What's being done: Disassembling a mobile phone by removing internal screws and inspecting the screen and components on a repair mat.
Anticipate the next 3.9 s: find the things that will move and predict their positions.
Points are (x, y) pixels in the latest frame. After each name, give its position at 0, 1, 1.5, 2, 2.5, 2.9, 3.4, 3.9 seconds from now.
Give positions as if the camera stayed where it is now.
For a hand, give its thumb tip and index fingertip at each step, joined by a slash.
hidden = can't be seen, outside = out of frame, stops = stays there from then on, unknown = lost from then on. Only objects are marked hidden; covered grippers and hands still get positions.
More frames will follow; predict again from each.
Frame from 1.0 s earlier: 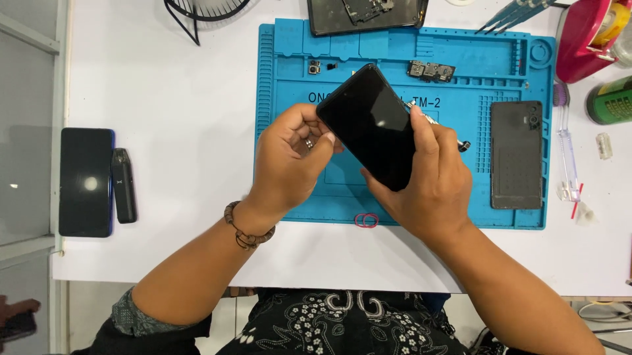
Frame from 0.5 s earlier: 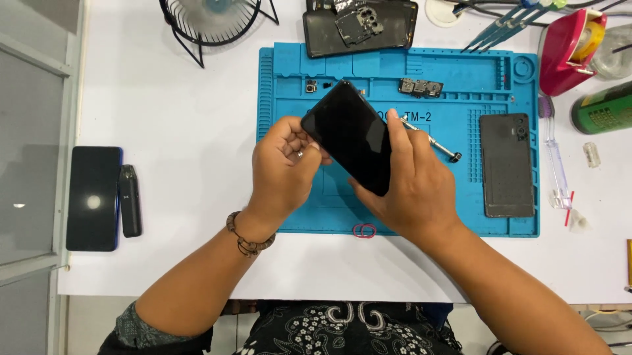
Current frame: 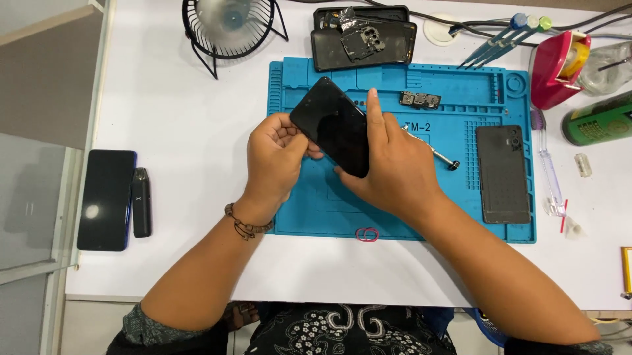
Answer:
black phone with glossy screen: (338, 128) (356, 130) (378, 148) (398, 167) (393, 169) (392, 178) (387, 185) (450, 219)
tiny metallic phone camera module: hidden hidden (345, 158) (378, 187) (377, 194) (335, 166) (335, 149) (433, 196)
left hand: (305, 136)/(311, 127) (320, 136)/(314, 114) (339, 152)/(338, 136) (363, 162)/(358, 170) (357, 167)/(350, 173) (314, 135)/(309, 141) (306, 114)/(305, 117) unknown
right hand: (338, 169)/(371, 93) (350, 174)/(393, 101) (366, 192)/(416, 125) (382, 208)/(437, 148) (379, 210)/(429, 148) (383, 220)/(423, 157) (383, 216)/(411, 171) (418, 262)/(470, 221)

